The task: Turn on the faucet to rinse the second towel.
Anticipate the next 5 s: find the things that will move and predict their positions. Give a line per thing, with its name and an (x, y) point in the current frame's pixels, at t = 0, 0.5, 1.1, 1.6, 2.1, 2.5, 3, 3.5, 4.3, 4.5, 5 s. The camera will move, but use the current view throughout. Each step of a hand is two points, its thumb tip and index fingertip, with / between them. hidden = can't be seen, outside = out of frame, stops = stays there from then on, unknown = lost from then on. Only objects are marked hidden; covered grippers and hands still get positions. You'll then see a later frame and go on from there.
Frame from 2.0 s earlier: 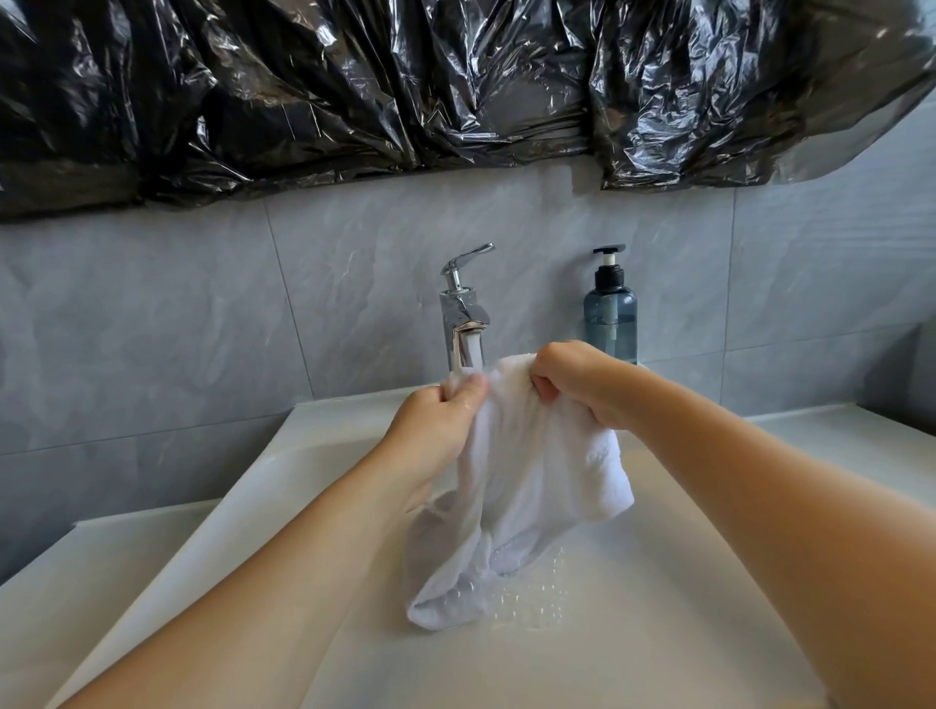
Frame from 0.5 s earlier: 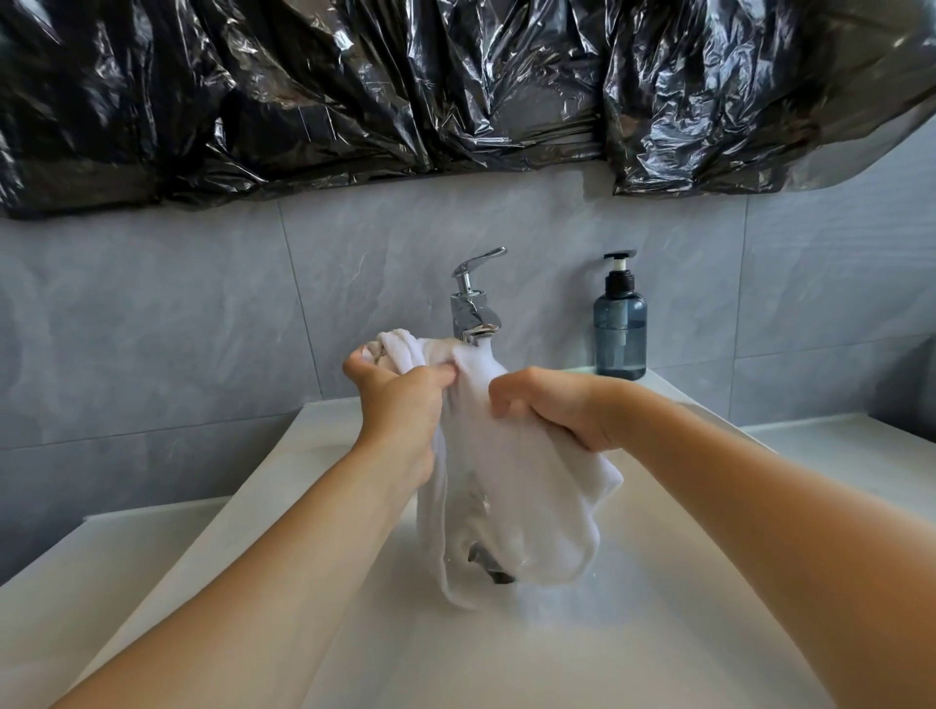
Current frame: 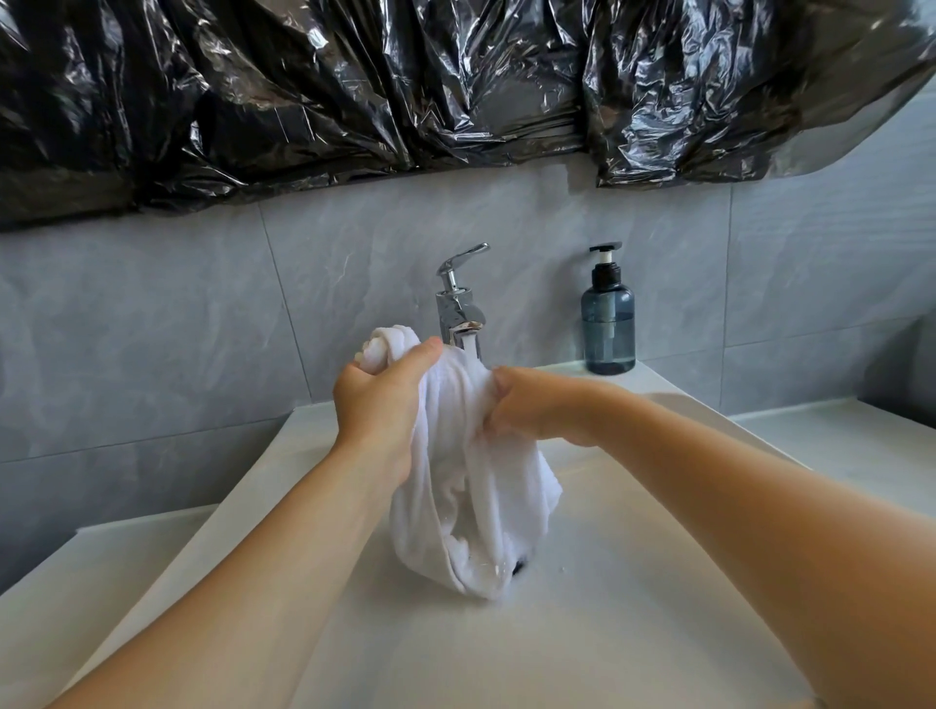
white towel: (465, 468) (509, 444) (509, 461) (516, 465) (541, 455) (541, 466) (507, 461) (488, 452) (462, 449) (444, 434) (417, 425)
left hand: (438, 342)/(415, 356) (468, 389)/(420, 355) (444, 351)/(460, 394) (435, 359)/(441, 368) (503, 396)/(487, 391) (521, 436)/(479, 372) (471, 387)/(443, 393) (431, 351)/(417, 362) (401, 361)/(368, 339) (360, 344)/(323, 350) (351, 345)/(324, 360)
right hand: (491, 431)/(473, 422) (521, 380)/(533, 373) (511, 418)/(499, 410) (544, 396)/(550, 383) (555, 388)/(559, 370) (543, 397)/(547, 378) (500, 435)/(485, 425) (467, 445)/(476, 410) (451, 411)/(453, 434) (444, 467)/(469, 415) (452, 503)/(465, 444)

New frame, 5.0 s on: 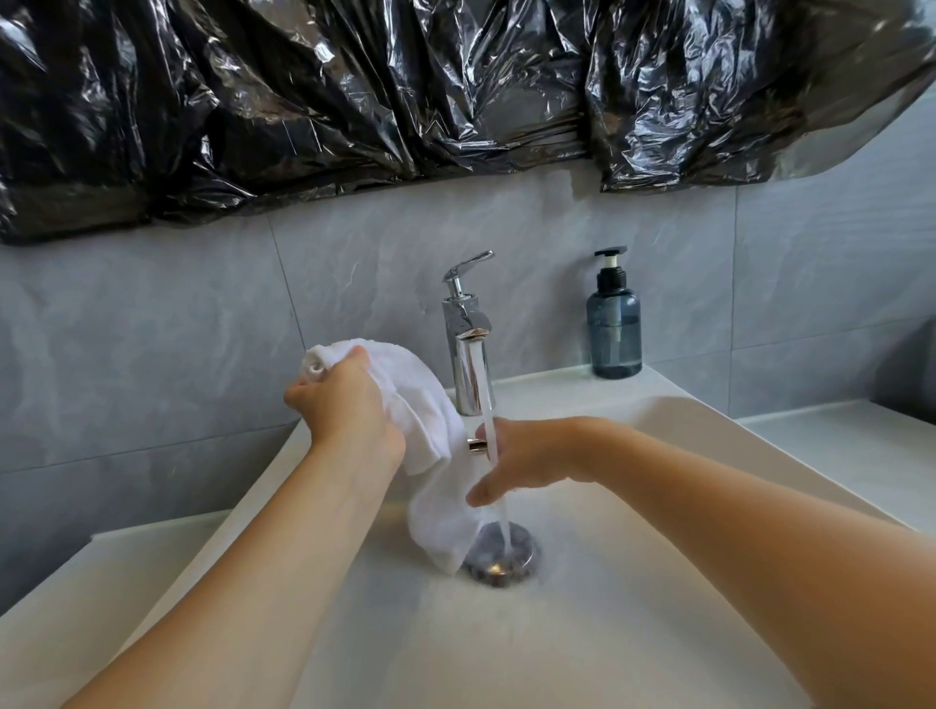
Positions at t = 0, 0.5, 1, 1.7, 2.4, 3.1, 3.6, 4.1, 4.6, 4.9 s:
white towel: (424, 431) (468, 433) (497, 421) (489, 412) (500, 407) (501, 412) (487, 409) (492, 419) (476, 425) (497, 422)
left hand: (358, 353)/(332, 367) (362, 383)/(350, 387) (465, 393)/(453, 391) (543, 459)/(462, 403) (507, 430)/(470, 366) (502, 442)/(468, 375) (471, 408)/(467, 412) (455, 417)/(486, 412) (458, 409)/(478, 414) (491, 382)/(492, 407)
right hand: (459, 508)/(472, 450) (479, 438)/(473, 424) (518, 399)/(501, 417) (520, 364)/(492, 397) (525, 375)/(512, 380) (524, 376)/(507, 388) (499, 363)/(482, 392) (486, 372)/(488, 390) (469, 385)/(474, 404) (498, 361)/(508, 407)

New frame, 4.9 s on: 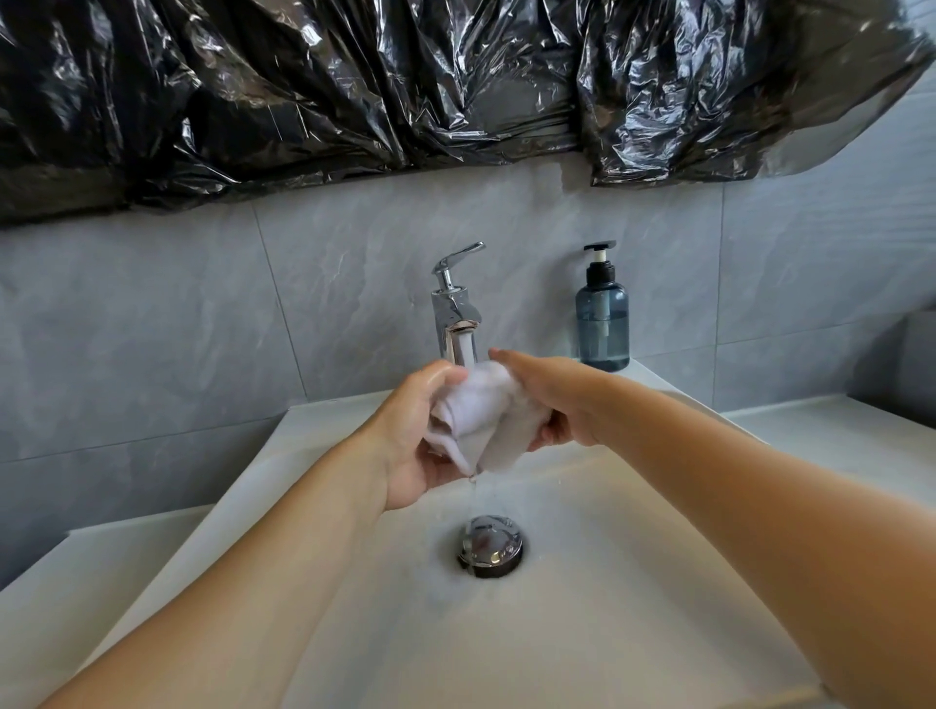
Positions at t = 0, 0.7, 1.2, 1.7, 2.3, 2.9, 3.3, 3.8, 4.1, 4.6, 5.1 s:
white towel: (486, 415) (505, 411) (487, 414) (493, 414) (479, 418) (482, 422) (481, 423) (474, 424) (477, 426) (481, 430) (490, 431)
left hand: (481, 374)/(481, 400) (498, 398)/(479, 379) (467, 385)/(479, 415) (488, 387)/(470, 433) (461, 387)/(473, 406) (442, 374)/(467, 407) (440, 375)/(465, 410) (432, 386)/(460, 418) (435, 387)/(462, 417) (439, 388)/(465, 422) (460, 383)/(469, 402)
right hand: (488, 354)/(497, 400) (507, 353)/(511, 390) (485, 351)/(484, 381) (508, 365)/(493, 393) (495, 376)/(484, 406) (500, 371)/(486, 415) (499, 364)/(496, 412) (493, 369)/(500, 414) (494, 366)/(506, 417) (493, 371)/(497, 420) (503, 386)/(491, 425)

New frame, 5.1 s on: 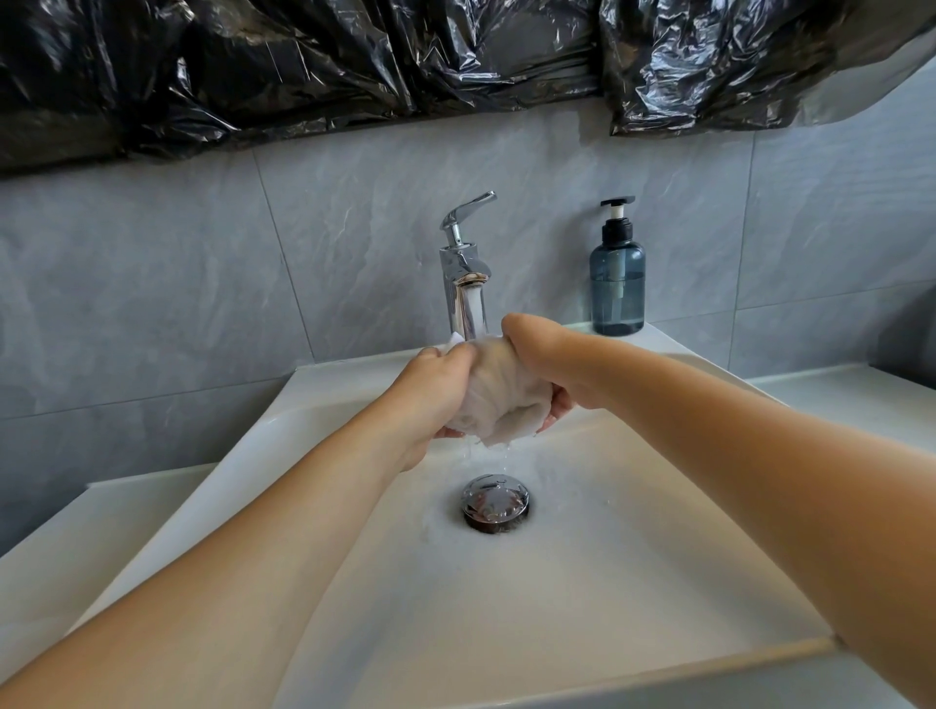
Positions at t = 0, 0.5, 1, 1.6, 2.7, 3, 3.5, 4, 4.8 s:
white towel: (499, 390) (504, 386) (507, 382) (503, 380) (495, 365) (496, 367) (495, 363) (498, 365) (492, 360)
left hand: (468, 341)/(477, 362) (484, 350)/(481, 352) (502, 351)/(473, 309) (507, 356)/(496, 366) (505, 374)/(464, 341) (508, 393)/(472, 337) (482, 393)/(478, 345) (473, 382)/(484, 342) (447, 332)/(463, 324)
right hand: (513, 345)/(499, 384) (528, 351)/(511, 364) (516, 338)/(500, 350) (529, 336)/(522, 334) (500, 327)/(488, 349) (501, 323)/(496, 336) (523, 341)/(507, 336) (526, 330)/(521, 328) (517, 317)/(503, 328)

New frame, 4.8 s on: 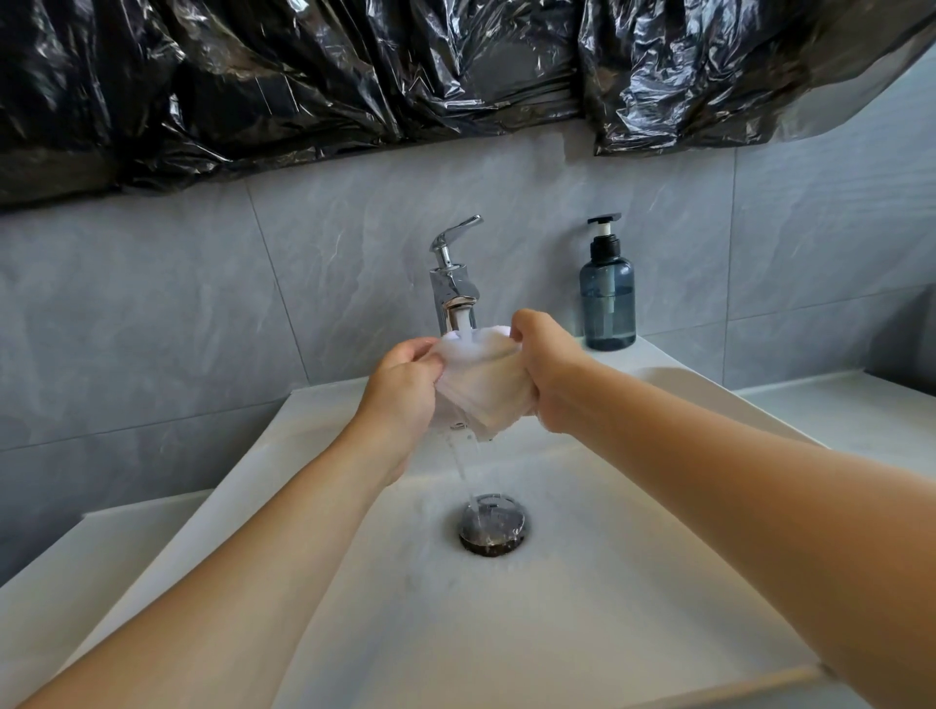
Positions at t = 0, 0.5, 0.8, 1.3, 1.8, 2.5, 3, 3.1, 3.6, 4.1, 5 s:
white towel: (484, 380) (469, 394) (468, 396) (466, 393) (466, 400) (477, 409) (488, 408) (487, 404) (481, 410) (499, 388) (491, 424)
left hand: (438, 354)/(454, 345) (413, 363)/(430, 353) (409, 363)/(426, 347) (408, 371)/(430, 357) (424, 351)/(407, 370) (432, 345)/(423, 371) (438, 396)/(439, 372) (437, 389)/(429, 360) (446, 392)/(435, 385) (452, 383)/(474, 351) (521, 429)/(489, 381)
right hand: (507, 337)/(494, 348) (491, 362)/(474, 373) (486, 361)/(467, 373) (478, 350)/(467, 374) (466, 356)/(465, 389) (457, 364)/(470, 388) (480, 365)/(486, 381) (484, 363)/(490, 373) (482, 359)/(484, 381) (508, 351)/(502, 364) (493, 375)/(495, 399)

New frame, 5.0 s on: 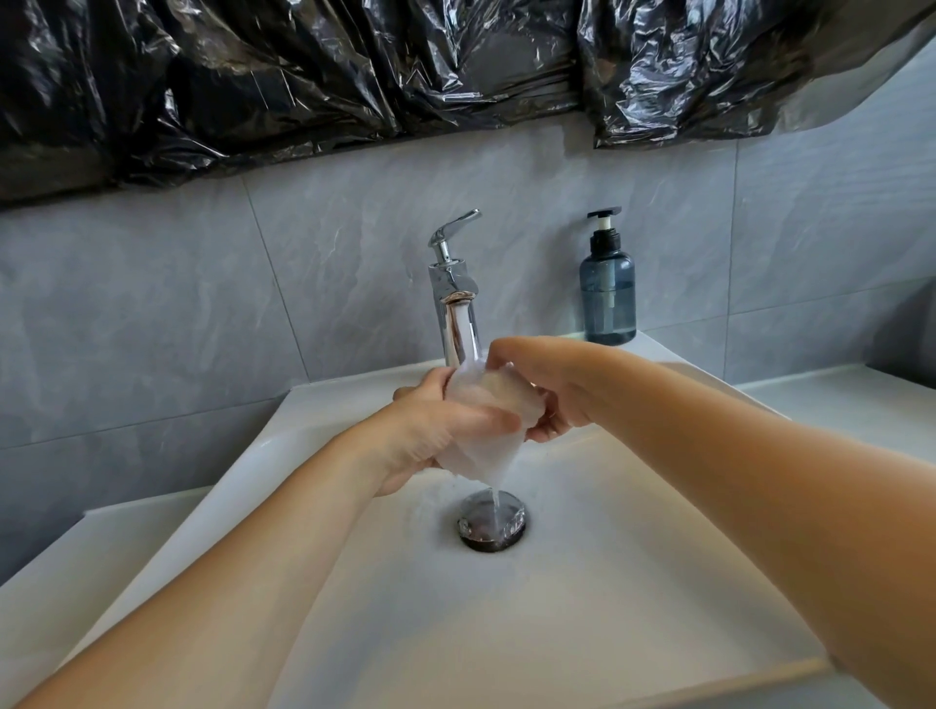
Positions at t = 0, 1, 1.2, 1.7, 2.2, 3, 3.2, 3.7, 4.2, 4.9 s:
white towel: (490, 420) (468, 428) (474, 429) (486, 417) (486, 413) (488, 400) (486, 401) (475, 392) (485, 410) (485, 422)
left hand: (520, 425)/(488, 377) (445, 414)/(466, 392) (440, 422)/(468, 392) (467, 397)/(487, 365) (494, 390)/(478, 369) (508, 409)/(471, 350) (499, 384)/(468, 347) (430, 339)/(453, 368) (444, 358)/(474, 397) (452, 370)/(473, 393)
right hand: (492, 370)/(494, 395) (476, 376)/(479, 393) (475, 364)/(486, 389) (511, 363)/(504, 373) (508, 363)/(504, 370) (484, 352)/(489, 366) (486, 354)/(490, 370) (467, 326)/(498, 378) (480, 372)/(505, 368) (517, 419)/(478, 354)

